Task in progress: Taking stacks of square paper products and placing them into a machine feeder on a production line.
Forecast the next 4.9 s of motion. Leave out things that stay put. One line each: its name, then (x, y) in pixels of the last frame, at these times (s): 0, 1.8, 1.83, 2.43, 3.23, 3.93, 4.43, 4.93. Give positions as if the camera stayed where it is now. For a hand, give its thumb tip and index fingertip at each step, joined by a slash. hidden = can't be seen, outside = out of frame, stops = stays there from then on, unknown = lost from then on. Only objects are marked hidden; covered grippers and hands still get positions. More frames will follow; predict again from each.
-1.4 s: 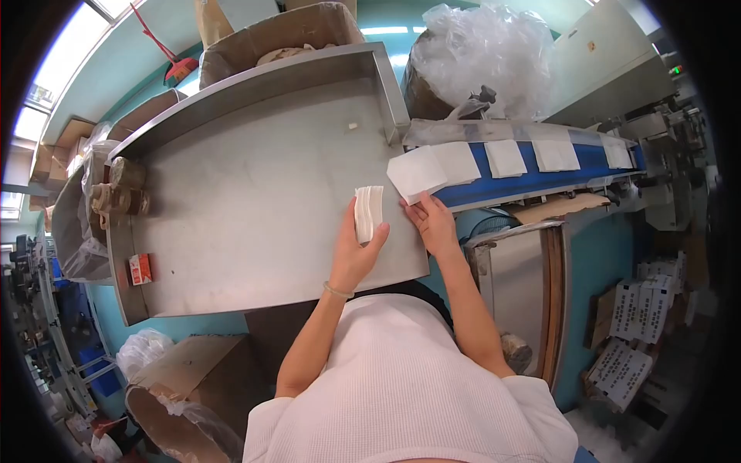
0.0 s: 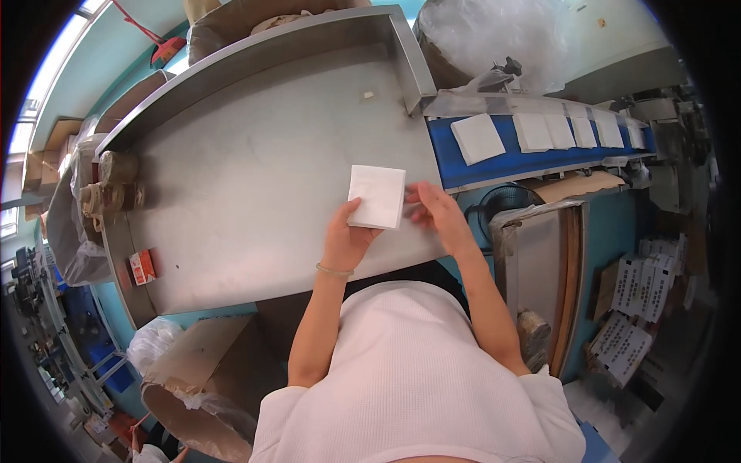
long row of folded white napkins: hidden (522, 423) (522, 423) (522, 423) (529, 389) (524, 397) (528, 373) (536, 376)
small bundle of white napkins: (376, 197) (551, 367) (552, 367) (556, 378) hidden hidden hidden hidden
round grey weight: (531, 328) (531, 328) (531, 328) (545, 327) (557, 378) stops
round grey weight: hidden (564, 394) (564, 394) (564, 394) (551, 371) (573, 326) stops
left hand: (354, 199)/(370, 189) (557, 364)/(553, 355) (558, 364)/(553, 355) (534, 343)/(552, 319) (519, 362)/(556, 340) (548, 354)/(543, 334) (554, 323)/(550, 296) (550, 332)/(560, 303)
right hand: (421, 185)/(411, 195) (551, 382)/(555, 381) (551, 382)/(554, 380) (555, 381)/(555, 382) (532, 428)/(535, 430) (513, 453)/(512, 457) (522, 432)/(516, 432) (529, 430)/(532, 428)

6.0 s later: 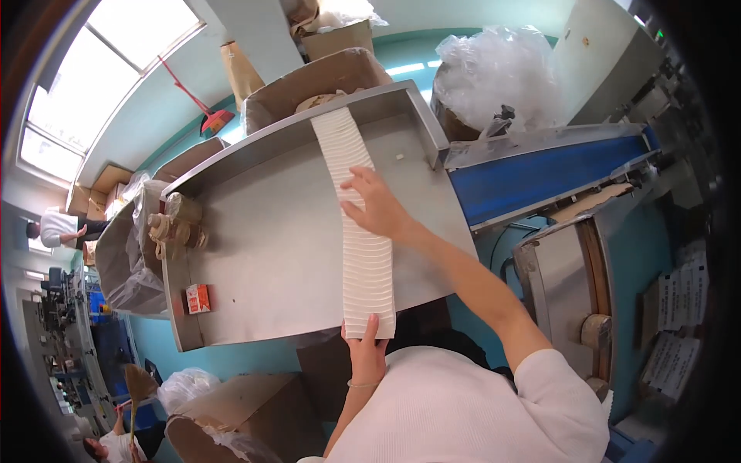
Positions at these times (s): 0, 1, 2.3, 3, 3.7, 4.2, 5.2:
long row of folded white napkins: (365, 231) (351, 208) (376, 237) (340, 274) (349, 268) (356, 263) (355, 259)
round grey weight: (596, 331) (557, 460) hidden hidden hidden hidden hidden
square white napkin stack: hidden hidden hidden hidden (451, 224) (490, 173) (490, 173)
left hand: (373, 321)/(353, 313) (380, 291)/(352, 260) (351, 129)/(325, 120) (226, 302)/(205, 317) (239, 299)/(216, 307) (244, 294)/(221, 302) (251, 288)/(227, 295)
right hand: (347, 202)/(347, 184) (555, 455)/outside (427, 316)/(436, 308) (432, 218)/(438, 215) (451, 219)/(442, 221) (451, 218)/(443, 223) (452, 227)/(445, 226)

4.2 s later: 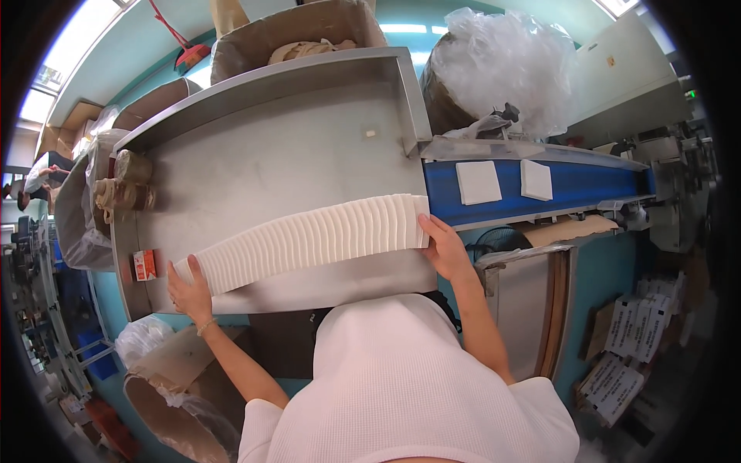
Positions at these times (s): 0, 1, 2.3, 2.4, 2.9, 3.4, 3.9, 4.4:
long row of folded white napkins: (310, 238) (310, 234) (314, 229) (311, 231) (313, 229) (319, 229) stops
square white napkin stack: hidden hidden hidden hidden hidden (448, 193) (506, 182) (506, 182)
left hand: (191, 259)/(169, 262) (198, 253)/(175, 256) (206, 244)/(179, 247) (207, 245)/(180, 246) (212, 242)/(185, 243) (216, 241)/(189, 242) unknown
right hand: (422, 218)/(412, 220) (421, 227)/(413, 222) (436, 206)/(430, 206) (415, 212)/(411, 211) (415, 212)/(406, 214) (445, 207)/(438, 206) (447, 205)/(438, 206) (423, 223)/(415, 222)

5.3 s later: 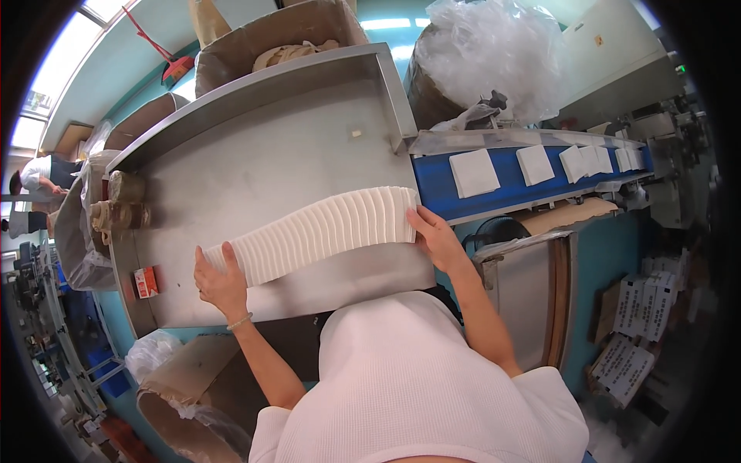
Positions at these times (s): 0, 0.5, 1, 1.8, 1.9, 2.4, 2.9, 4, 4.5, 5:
left hand: (226, 246)/(196, 249) (228, 245)/(198, 248) (233, 242)/(203, 245) (239, 239)/(208, 240) (241, 238)/(210, 238) (242, 238)/(210, 238) (244, 237)/(213, 237) (243, 233)/(213, 231) (251, 225)/(216, 229) (257, 231)/(222, 232)
right hand: (410, 212)/(400, 213) (417, 213)/(408, 213) (416, 214)/(406, 215) (415, 213)/(409, 209) (428, 199)/(419, 199) (416, 196)/(399, 206) (429, 208)/(423, 204) (398, 209)/(384, 215) (372, 210)/(376, 214) (379, 215)/(382, 216)

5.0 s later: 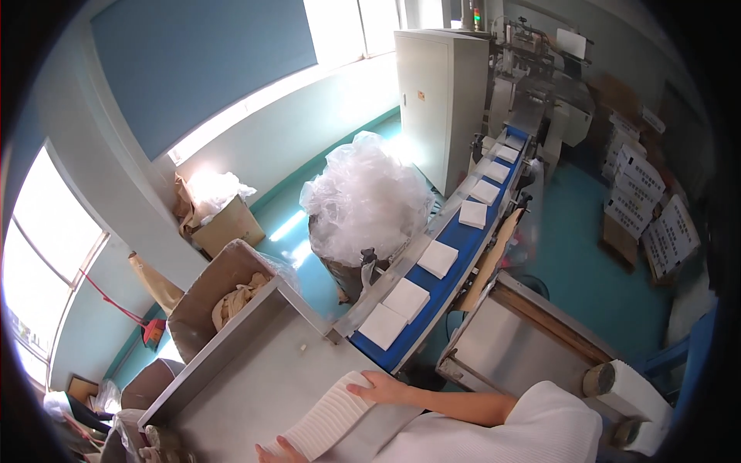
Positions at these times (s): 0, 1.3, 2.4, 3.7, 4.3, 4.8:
left hand: (278, 435)/(254, 444) (291, 428)/(264, 436) (293, 424)/(266, 433) (303, 427)/(276, 434) (298, 432)/(269, 436) (296, 431)/(269, 436)
right hand: (353, 385)/(361, 383) (375, 362)/(369, 362) (373, 359)/(371, 367) (368, 352)/(368, 357) (376, 347)/(368, 354) (360, 357)/(360, 358)

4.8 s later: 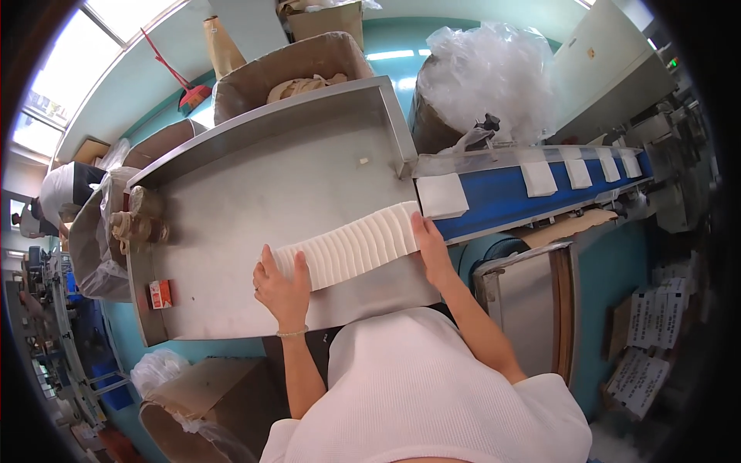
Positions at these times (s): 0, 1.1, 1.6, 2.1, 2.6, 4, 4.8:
long row of folded white napkins: (347, 249) (339, 254) (341, 249) (352, 246) (369, 241) (364, 244) (362, 245)
left hand: (299, 257)/(265, 248) (260, 262)/(254, 257) (271, 259)/(258, 253) (311, 256)/(277, 244) (329, 251)/(292, 239) (357, 248)/(306, 238) (372, 250)/(312, 235)
right hand: (418, 214)/(411, 216) (416, 235)/(409, 235) (411, 224)/(402, 226) (403, 230)/(402, 225) (432, 215)/(424, 222) (411, 218)/(404, 216) (416, 220)/(405, 222)

